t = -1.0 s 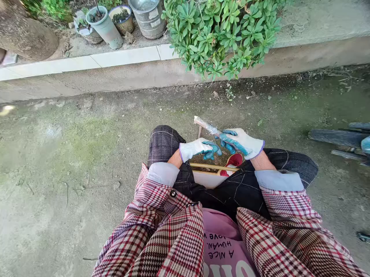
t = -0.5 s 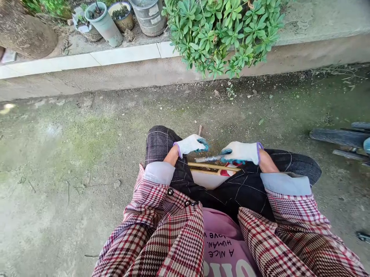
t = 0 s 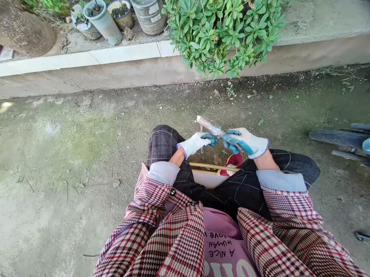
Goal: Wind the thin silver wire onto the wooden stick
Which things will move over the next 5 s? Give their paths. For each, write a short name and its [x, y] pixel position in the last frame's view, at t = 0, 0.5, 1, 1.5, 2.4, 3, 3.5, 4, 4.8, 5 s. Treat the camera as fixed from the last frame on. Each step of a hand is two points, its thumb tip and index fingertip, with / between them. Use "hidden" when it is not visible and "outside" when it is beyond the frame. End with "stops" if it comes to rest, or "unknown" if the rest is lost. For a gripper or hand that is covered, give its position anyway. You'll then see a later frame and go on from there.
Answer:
thick wooden stick: [217, 132] [219, 145] [222, 125] [223, 125] [222, 124] [223, 122] [226, 121] [221, 136] [214, 155] [216, 154]
thin silver wire: [215, 131] [217, 145] [220, 124] [221, 123] [220, 123] [220, 119] [224, 119] [219, 144] [211, 155] [217, 141]
right hand: [222, 136]/[223, 141] [220, 146]/[223, 146] [222, 130]/[226, 134] [223, 129]/[226, 132] [223, 130]/[225, 133] [224, 128]/[223, 131] [228, 127]/[226, 131] unknown

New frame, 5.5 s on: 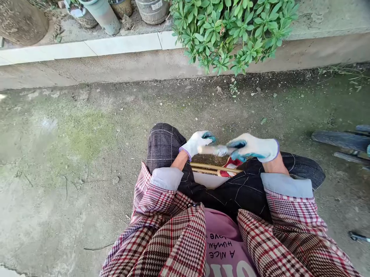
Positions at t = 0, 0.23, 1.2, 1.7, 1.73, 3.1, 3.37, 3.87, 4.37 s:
thick wooden stick: [222, 151] [222, 150] [225, 132] [216, 155] [216, 156] [223, 138] [230, 125] [227, 135] [224, 146]
thin silver wire: [220, 151] [220, 150] [222, 131] [213, 155] [213, 155] [219, 137] [226, 120] [219, 141] [219, 145]
small thin wooden stick: hidden hidden [213, 150] hidden hidden [207, 157] [205, 158] [205, 154] hidden
right hand: [230, 156]/[227, 154] [231, 152]/[233, 153] [228, 140]/[229, 140] unknown

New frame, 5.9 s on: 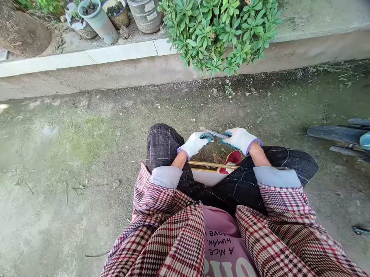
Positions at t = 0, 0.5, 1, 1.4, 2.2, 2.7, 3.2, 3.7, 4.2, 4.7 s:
thick wooden stick: [219, 135] [219, 141] [219, 146] [216, 131] [208, 126] [215, 115] [223, 143] [218, 101] [216, 105] [211, 131]
thin silver wire: [214, 134] [214, 139] [214, 146] [211, 129] [200, 124] [208, 111] [216, 145] [214, 101] [207, 103] [204, 132]
small thin wooden stick: hidden hidden hidden [207, 149] [205, 150] [206, 147] [204, 153] [202, 145] [194, 134] [194, 132]
left hand: [209, 141]/[213, 140] [207, 137]/[211, 138] [208, 142]/[210, 142] [210, 135]/[212, 137] [201, 124]/[200, 124] [207, 129]/[206, 129] [210, 141]/[211, 142] [203, 115]/[203, 114] [200, 116]/[204, 117] [197, 121]/[198, 123]
right hand: [222, 141]/[226, 141] [222, 148]/[223, 146] [222, 150]/[223, 148] [218, 138]/[221, 139] [216, 136]/[218, 134] [221, 124]/[228, 128] [233, 143]/[235, 143] [233, 113]/[236, 115] [221, 110]/[224, 111] [223, 127]/[222, 128]

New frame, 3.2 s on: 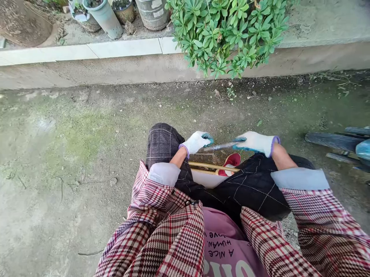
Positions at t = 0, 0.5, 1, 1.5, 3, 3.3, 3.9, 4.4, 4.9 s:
thick wooden stick: [224, 145] [222, 104] [218, 107] [213, 132] [223, 86] [213, 106] [215, 99] [208, 89] [212, 86]
thin silver wire: [217, 147] [218, 103] [210, 105] [206, 134] [216, 84] [205, 107] [204, 98] [203, 88] [207, 83]
small thin wooden stick: [205, 154] [203, 146] [196, 135] [196, 133] [194, 130] [205, 126] [203, 122] [202, 120] [194, 118]
left hand: [211, 142]/[212, 144] [206, 116]/[206, 116] [203, 117]/[206, 118] [199, 122]/[200, 124] [212, 106]/[218, 104] [205, 111]/[207, 112] [201, 106]/[207, 104] [207, 95]/[205, 92] [210, 93]/[207, 93]
right hand: [234, 146]/[236, 145] [237, 116]/[239, 118] [224, 112]/[226, 113] [225, 129]/[224, 130] [233, 93]/[238, 97] [226, 108]/[229, 109] [221, 105]/[226, 107] [220, 95]/[220, 103] [219, 96]/[220, 96]

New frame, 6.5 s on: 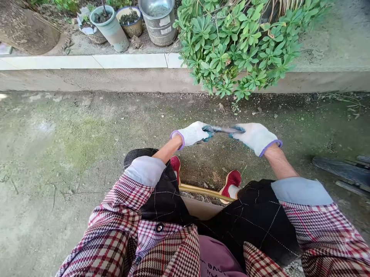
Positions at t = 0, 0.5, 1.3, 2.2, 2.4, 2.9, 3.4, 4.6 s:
thick wooden stick: [223, 130] [218, 138] [217, 119] [221, 116] [220, 115] [220, 116] [231, 106] [214, 154]
thin silver wire: [217, 129] [213, 138] [213, 117] [218, 114] [218, 114] [218, 114] [229, 103] [209, 154]
small thin wooden stick: hidden hidden [213, 144] [200, 142] [207, 140] [190, 147] [198, 150] [189, 149]
right hand: [231, 136]/[233, 135] [228, 144]/[230, 143] [225, 129]/[228, 128] [229, 128]/[236, 131] [229, 128]/[235, 130] [229, 128]/[235, 130] [237, 121]/[238, 122] [229, 154]/[227, 151]

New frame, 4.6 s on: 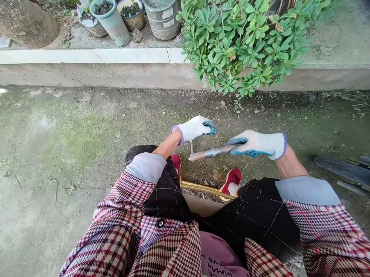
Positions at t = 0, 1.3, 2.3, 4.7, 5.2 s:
thick wooden stick: [216, 152] [226, 118] [222, 121] [228, 133] [225, 133]
thin silver wire: [211, 152] [221, 116] [219, 120] [226, 132] [223, 133]
left hand: [211, 132]/[214, 132] [211, 132]/[216, 133] [224, 124]/[220, 124] unknown
right hand: [231, 152]/[229, 149] [233, 127]/[236, 128] [227, 130]/[227, 123] [231, 138]/[229, 143] [228, 138]/[234, 141]

